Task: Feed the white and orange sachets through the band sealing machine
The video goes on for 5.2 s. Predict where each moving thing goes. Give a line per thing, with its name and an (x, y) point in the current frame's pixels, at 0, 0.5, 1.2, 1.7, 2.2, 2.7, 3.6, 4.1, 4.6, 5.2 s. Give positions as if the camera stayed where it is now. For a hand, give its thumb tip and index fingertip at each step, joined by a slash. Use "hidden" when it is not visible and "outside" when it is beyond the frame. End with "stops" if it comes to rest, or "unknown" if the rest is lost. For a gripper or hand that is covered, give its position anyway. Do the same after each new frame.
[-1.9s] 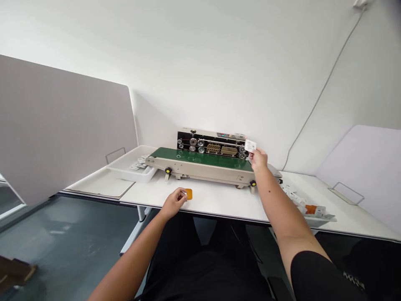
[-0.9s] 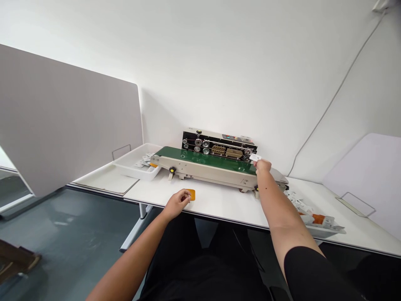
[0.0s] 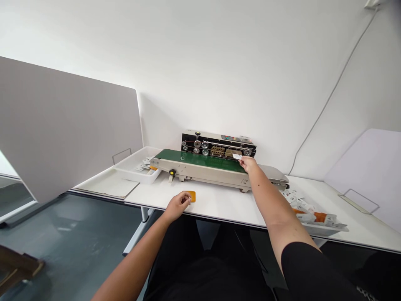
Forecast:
white sachet: (221, 155) (180, 151) (180, 151) (180, 151) (180, 151) (180, 151) hidden hidden hidden hidden
white sachet: hidden hidden (189, 209) (197, 194) (195, 197) (196, 196) (198, 203) (202, 186) (255, 157) (240, 158)
orange sachet: (191, 196) (192, 196) (194, 201) (196, 204) stops
left hand: (191, 200)/(190, 199) (190, 200)/(189, 201) (188, 197)/(185, 203) (191, 197)/(190, 190) (192, 197)/(190, 195) (191, 196)/(189, 196) (190, 196)/(186, 194) (192, 198)/(187, 197) stops

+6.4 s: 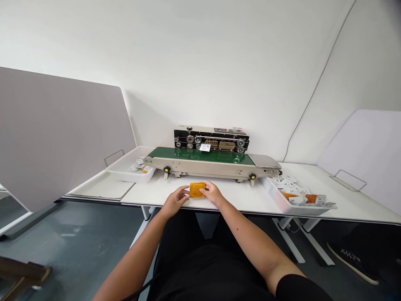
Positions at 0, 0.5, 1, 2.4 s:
orange sachet: (197, 190) (197, 195) (196, 197) (233, 147)
right hand: (200, 190)/(198, 184) (198, 194)/(196, 187) (197, 195)/(195, 189) (235, 150)/(236, 148)

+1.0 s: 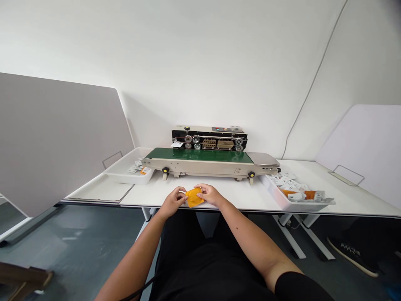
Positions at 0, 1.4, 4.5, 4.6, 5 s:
orange sachet: (195, 197) (230, 146) (223, 143) stops
right hand: (196, 195)/(194, 189) (233, 149)/(234, 147) (277, 167)/(277, 171) (274, 168)/(275, 173) (283, 164)/(283, 161)

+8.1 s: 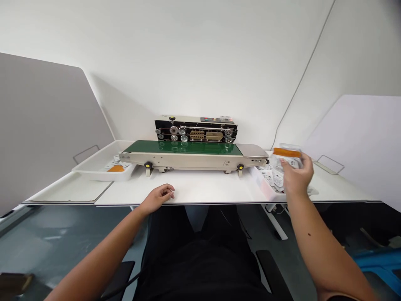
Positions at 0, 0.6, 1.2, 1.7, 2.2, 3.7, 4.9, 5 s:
bunch of white and orange sachets: (286, 156) (196, 188) (201, 185) stops
left hand: (174, 194)/(174, 192) (194, 197)/(195, 177) (198, 192)/(200, 176) (197, 190)/(200, 176) (194, 190)/(196, 175) (193, 188)/(196, 178) (191, 187)/(191, 177) (190, 187)/(190, 177)
right hand: (279, 160)/(293, 154) (201, 190)/(192, 185) (204, 199)/(195, 183) (203, 198)/(195, 182) (199, 200)/(192, 182) (202, 192)/(195, 181) (201, 193)/(197, 177) (202, 193)/(198, 176)

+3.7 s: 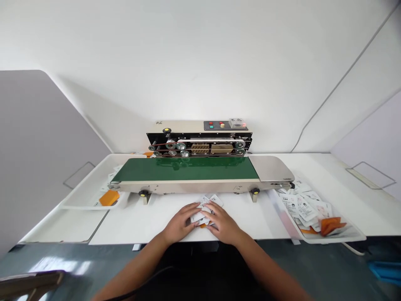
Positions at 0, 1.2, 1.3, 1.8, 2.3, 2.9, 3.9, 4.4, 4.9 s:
white sachet: hidden hidden hidden (203, 220) (199, 208) (201, 215) (251, 156) (225, 153) (250, 152)
left hand: (198, 225)/(202, 210) (196, 222)/(196, 206) (195, 223)/(195, 206) (198, 237)/(201, 216) (193, 228)/(194, 210) (193, 231)/(191, 205) (191, 222)/(190, 209) (191, 223)/(192, 212) (191, 223)/(193, 213)
right hand: (209, 227)/(201, 212) (209, 229)/(203, 209) (209, 229)/(204, 209) (213, 220)/(206, 218) (211, 220)/(209, 203) (203, 218)/(200, 210) (253, 164)/(252, 158) (225, 160)/(225, 154) (248, 158)/(255, 151)

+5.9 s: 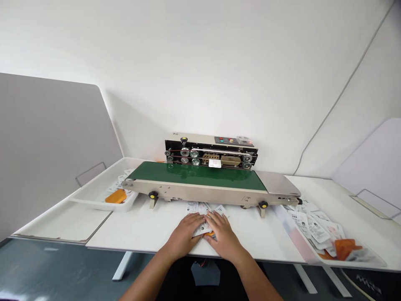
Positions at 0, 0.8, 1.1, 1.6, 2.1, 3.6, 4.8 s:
bunch of white and orange sachets: (206, 222) (213, 211) (213, 209) (209, 203) stops
white sachet: hidden hidden (213, 214) (214, 218) (215, 217) (241, 163) (208, 161)
left hand: (202, 236)/(208, 219) (211, 227)/(218, 212) (209, 216)/(218, 207) (209, 206)/(215, 206) (212, 210)/(218, 209) (212, 218)/(214, 223) (211, 217)/(210, 222)
right hand: (206, 236)/(203, 215) (222, 232)/(214, 209) (220, 224)/(220, 205) (216, 225)/(214, 209) (216, 223)/(213, 210) (249, 164)/(254, 163) (219, 230)/(207, 218)

